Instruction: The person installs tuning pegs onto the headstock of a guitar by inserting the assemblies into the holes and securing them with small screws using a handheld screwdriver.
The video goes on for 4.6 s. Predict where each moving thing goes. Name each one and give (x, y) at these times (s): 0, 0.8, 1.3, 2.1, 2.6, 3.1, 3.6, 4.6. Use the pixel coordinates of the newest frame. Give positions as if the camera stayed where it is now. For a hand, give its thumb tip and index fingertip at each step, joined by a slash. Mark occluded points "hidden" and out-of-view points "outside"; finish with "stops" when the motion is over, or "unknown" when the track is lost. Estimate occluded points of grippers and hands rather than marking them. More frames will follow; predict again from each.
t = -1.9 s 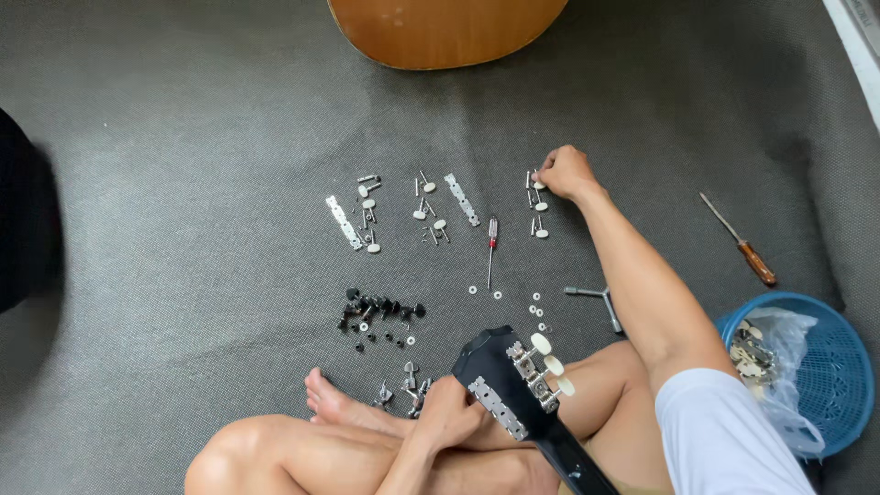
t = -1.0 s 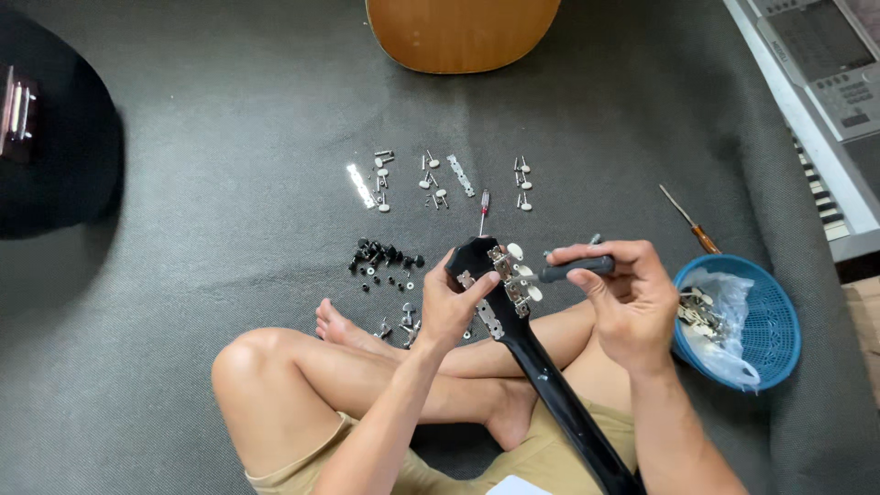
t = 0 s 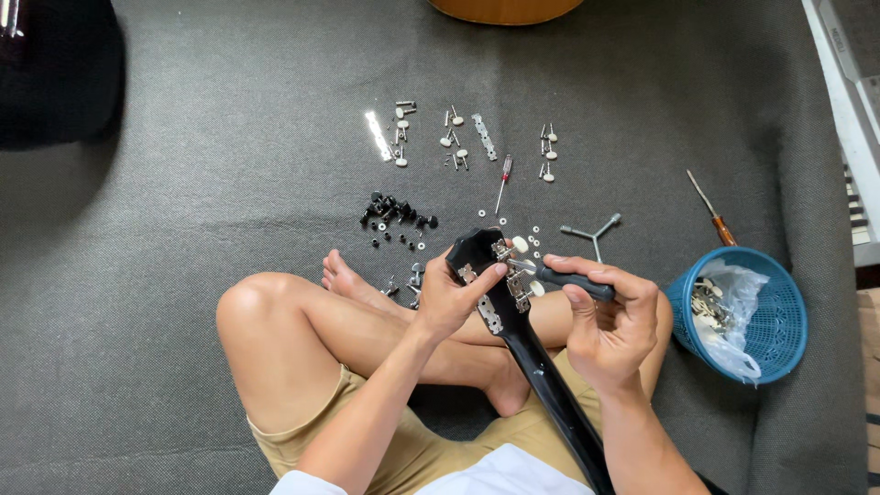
black-handled screwdriver: (564, 279) (548, 282) (537, 273) (521, 268) (524, 266) (519, 267) (546, 280) (533, 282)
left hand: (514, 261)/(501, 253) (514, 261)/(499, 253) (513, 258)/(508, 263) (505, 262)/(499, 276) (502, 255)/(504, 258) (511, 256)/(507, 262) (497, 267)/(485, 280) (501, 271)/(489, 282)
right hand: (566, 285)/(587, 279) (544, 292)/(560, 268) (583, 275)/(546, 293) (616, 256)/(572, 294) (601, 246)/(571, 296) (579, 251)/(552, 304) (540, 264)/(570, 276) (537, 281)/(528, 258)

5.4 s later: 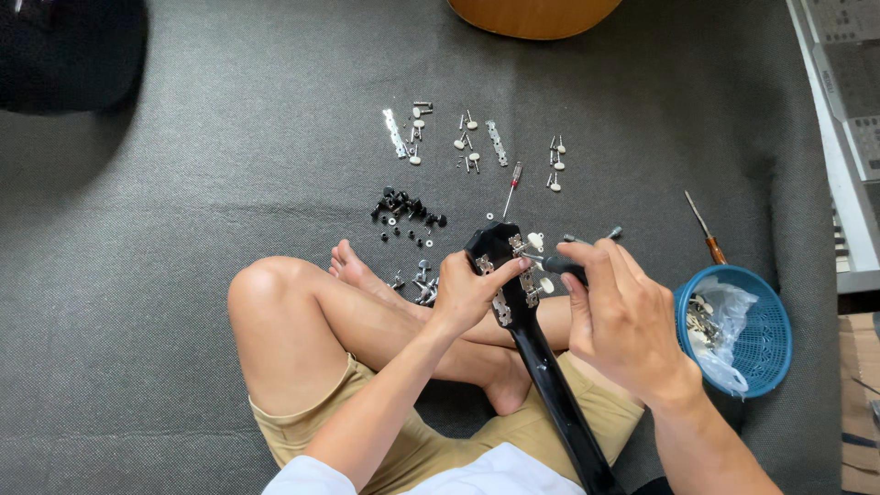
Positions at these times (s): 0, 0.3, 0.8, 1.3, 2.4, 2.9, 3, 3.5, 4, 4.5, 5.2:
right hand: (570, 271)/(562, 247) (571, 267)/(560, 251) (568, 272)/(560, 240) (566, 274)/(557, 248) (563, 273)/(555, 246) (563, 277)/(554, 248) (564, 276)/(553, 247) (573, 266)/(569, 239) (571, 260)/(568, 243) (576, 257)/(573, 227) (571, 259)/(568, 235)

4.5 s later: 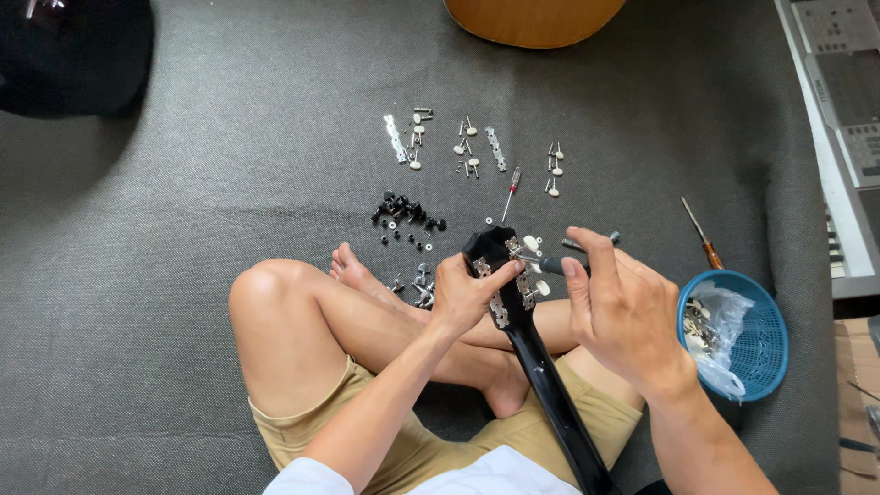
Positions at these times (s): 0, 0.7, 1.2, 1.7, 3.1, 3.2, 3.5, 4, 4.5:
black guitar neck with headstock: (523, 334) (522, 335) (522, 335) (522, 335) (523, 334) (522, 335) (521, 333) (524, 335) (524, 359)
black-handled screwdriver: (557, 267) (556, 267) (556, 270) (557, 268) (563, 269) (562, 269) (559, 272) (571, 275) (582, 319)
right hand: (573, 260)/(571, 230) (569, 261)/(566, 238) (568, 266)/(559, 235) (573, 263)/(568, 233) (568, 270)/(599, 277) (574, 271)/(597, 281) (570, 282)/(583, 284) (574, 280)/(595, 287) (583, 325)/(614, 338)

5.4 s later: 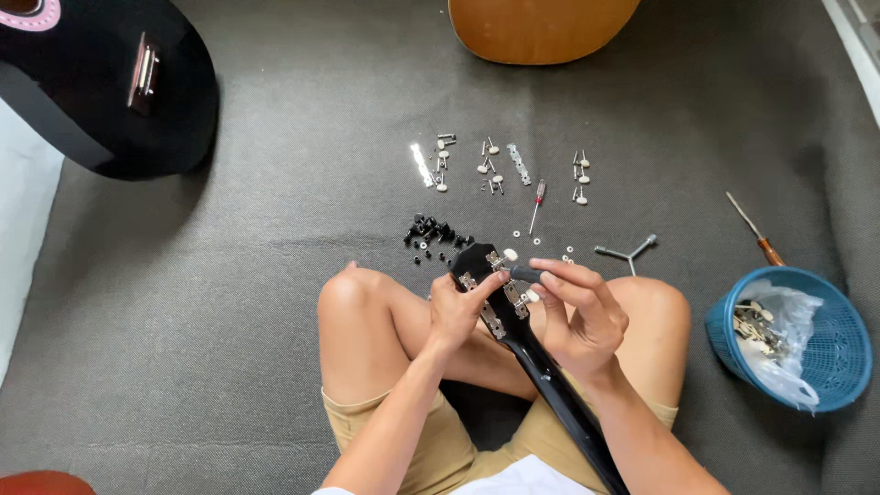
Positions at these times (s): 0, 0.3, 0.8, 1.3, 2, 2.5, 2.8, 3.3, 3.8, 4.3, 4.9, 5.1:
right hand: (535, 280)/(541, 278) (526, 262)/(539, 257) (518, 261)/(522, 259) (522, 271)/(539, 265) (541, 281)/(552, 280) (538, 288)/(555, 278) (537, 279)/(559, 272) (546, 286)/(567, 280) (539, 292)/(555, 285) (553, 297)/(554, 289) (529, 272)/(538, 270) (538, 275)/(544, 270)

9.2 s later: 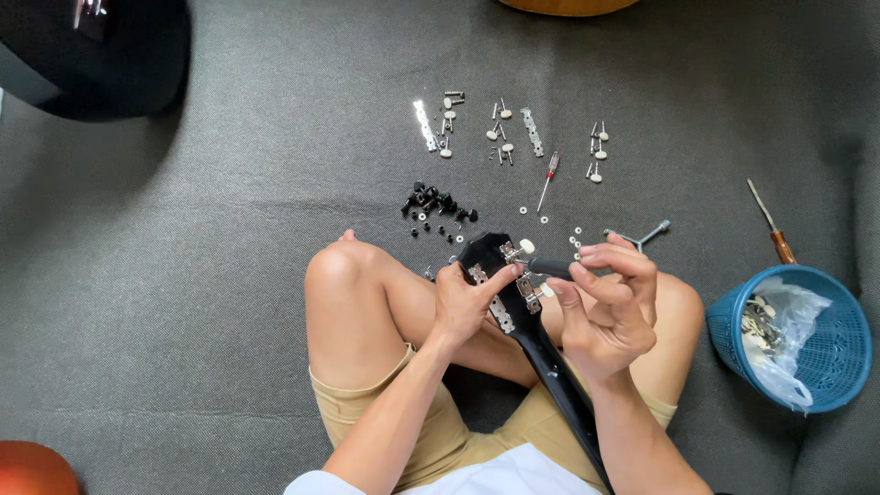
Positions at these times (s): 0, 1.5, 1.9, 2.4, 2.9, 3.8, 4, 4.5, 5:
black-handled screwdriver: (553, 268) (557, 268) (557, 269) (552, 271) (556, 274) (549, 286) (556, 286) (572, 301) hidden
left hand: (521, 265)/(506, 265) (521, 267)/(505, 270) (522, 266)/(506, 270) (520, 268)/(506, 268) (527, 264)/(510, 264) (523, 267)/(508, 271) (527, 268)/(511, 271) (528, 276)/(515, 276) (525, 285)/(512, 283)
right hand: (551, 273)/(572, 270) (560, 271)/(584, 271) (556, 273)/(576, 266) (561, 279)/(566, 275) (568, 282)/(570, 277) (559, 295)/(550, 301) (556, 303)/(568, 304) (595, 312)/(588, 317) (535, 291)/(524, 286)

